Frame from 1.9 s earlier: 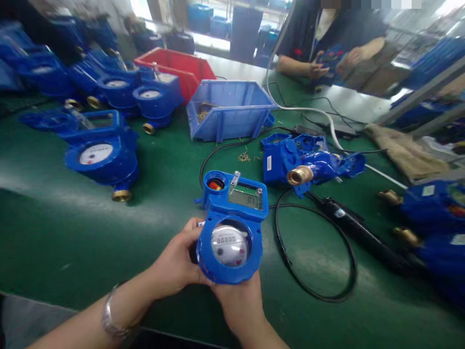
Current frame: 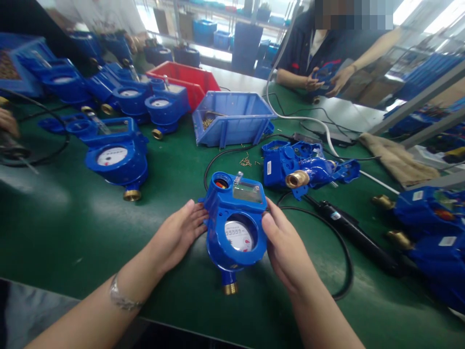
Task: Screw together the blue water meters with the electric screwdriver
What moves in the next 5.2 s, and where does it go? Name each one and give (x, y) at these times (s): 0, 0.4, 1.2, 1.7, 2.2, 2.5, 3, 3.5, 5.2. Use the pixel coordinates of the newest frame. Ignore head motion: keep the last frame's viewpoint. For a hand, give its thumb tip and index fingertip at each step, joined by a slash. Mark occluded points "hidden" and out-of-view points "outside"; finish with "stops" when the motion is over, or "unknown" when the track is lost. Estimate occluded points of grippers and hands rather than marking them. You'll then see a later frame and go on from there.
blue water meter: (236, 228) (241, 225) (262, 243) (272, 264) (282, 277) (278, 279) (275, 270) (273, 262) (247, 256)
left hand: (198, 199)/(209, 203) (223, 194)/(233, 198) (247, 218)/(240, 205) (271, 222)/(255, 212) (282, 243)/(266, 225) (278, 243)/(267, 224) (270, 229)/(260, 216) (261, 217)/(254, 209) (237, 216)/(239, 208)

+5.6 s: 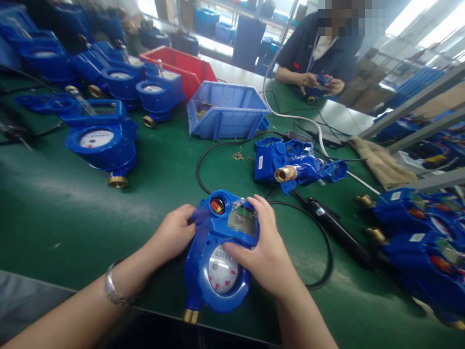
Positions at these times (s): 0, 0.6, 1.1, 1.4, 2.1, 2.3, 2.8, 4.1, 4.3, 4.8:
blue water meter: (219, 252) (215, 250) (213, 247) (212, 247) (200, 245) (202, 244) (199, 249) (217, 233) (235, 237) (246, 238)
left hand: (208, 223)/(206, 225) (196, 298)/(212, 235) (199, 298)/(205, 242) (200, 296)/(221, 237) (200, 288)/(213, 246) (205, 294)/(213, 247) (203, 281)/(206, 243) (221, 284)/(216, 263) (204, 240)/(203, 221) (230, 215)/(224, 212)
right hand: (225, 242)/(246, 198) (215, 233)/(237, 185) (212, 229)/(239, 181) (212, 225)/(237, 178) (191, 287)/(214, 249) (196, 288)/(213, 248) (188, 286)/(214, 245) (218, 257)/(240, 201) (248, 243)/(262, 211) (266, 244)/(269, 219)

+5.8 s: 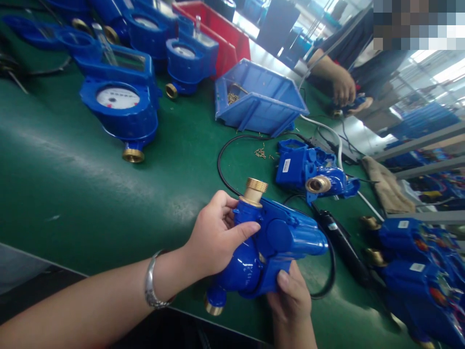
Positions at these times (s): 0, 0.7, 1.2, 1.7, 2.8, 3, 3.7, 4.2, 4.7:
blue water meter: (262, 248) (253, 241) (230, 218) (194, 162) (195, 117) stops
blue water meter: (311, 172) (311, 172) (311, 172) (311, 172) (311, 176) (307, 175) (294, 194) (268, 216) (238, 209)
left hand: (260, 223)/(242, 211) (245, 198)/(237, 198) (233, 195)/(232, 195) (200, 210)/(212, 187) (318, 146)/(307, 147) (314, 157)/(305, 157) (324, 185)/(309, 191) (289, 213)/(279, 202) (252, 205)/(250, 209)
right hand: (279, 268)/(272, 230) (292, 241)/(265, 224) (251, 224)/(254, 194) (206, 154)/(223, 143) (344, 182)/(341, 175) (338, 182)/(325, 175) (333, 208)/(326, 199) (315, 247)/(302, 237) (261, 216)/(245, 193)

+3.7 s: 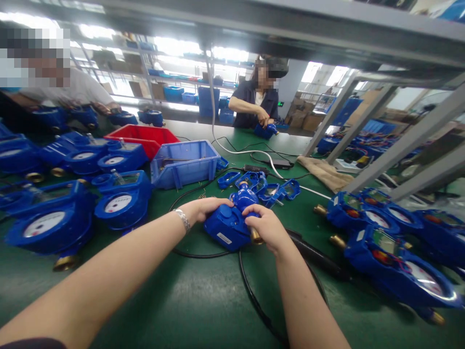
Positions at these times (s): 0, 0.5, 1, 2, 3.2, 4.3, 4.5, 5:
blue water meter: (234, 220) (199, 256) (171, 263) (173, 262) (167, 259) stops
left hand: (239, 205)/(235, 213) (188, 249)/(196, 240) (163, 257)/(175, 259) (148, 254)/(159, 252) (149, 252)/(160, 246) stops
right hand: (248, 221)/(243, 216) (205, 270)/(194, 266) (135, 268)/(148, 250) (200, 198)/(204, 194) (201, 220)/(202, 211) (184, 244)/(177, 247) (182, 235)/(186, 225) (195, 232)/(203, 223)

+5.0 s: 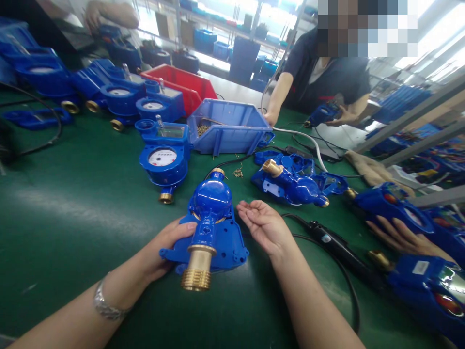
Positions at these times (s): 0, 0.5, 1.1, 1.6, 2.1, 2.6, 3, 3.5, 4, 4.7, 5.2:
blue water meter: (208, 227) (207, 227) (207, 226) (206, 225) (206, 224) (207, 225) (207, 225) (209, 221) (209, 223) (207, 225) (214, 245)
left hand: (201, 223)/(211, 219) (202, 225)/(211, 218) (201, 222)/(213, 217) (200, 222)/(212, 217) (200, 222)/(211, 219) (200, 222)/(209, 218) (200, 221)/(208, 219) (199, 219)/(206, 216) (200, 224)/(203, 218) (200, 226)/(204, 220) (208, 239)/(219, 239)
right hand: (244, 212)/(253, 204) (249, 213)/(253, 206) (250, 232)/(255, 227) (249, 243)/(247, 246) (240, 251)/(236, 258) (232, 187)/(231, 180) (223, 174)/(226, 173) (243, 255)/(244, 250) (206, 276)/(204, 286) (255, 263)/(259, 251) (346, 258)/(350, 237)

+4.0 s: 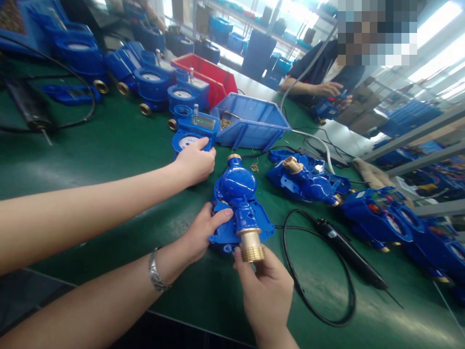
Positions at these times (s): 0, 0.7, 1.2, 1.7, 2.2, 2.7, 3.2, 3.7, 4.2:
blue water meter: (238, 207) (237, 209) (244, 227) (246, 231) (245, 234) (247, 235) (247, 235) (244, 235) (248, 239)
black electric screwdriver: (350, 252) (350, 252) (350, 249) (355, 232) (369, 180) (347, 189) (351, 194) (411, 251) (372, 261)
left hand: (234, 207)/(230, 204) (234, 208)/(232, 205) (241, 220)/(246, 222) (244, 222)/(249, 226) (244, 222)/(247, 226) (244, 222)/(241, 224) (245, 224)/(246, 227) (244, 224)/(246, 230) (247, 227)/(243, 225)
right hand: (239, 250)/(236, 259) (278, 245)/(280, 236) (349, 253)/(354, 236) unknown

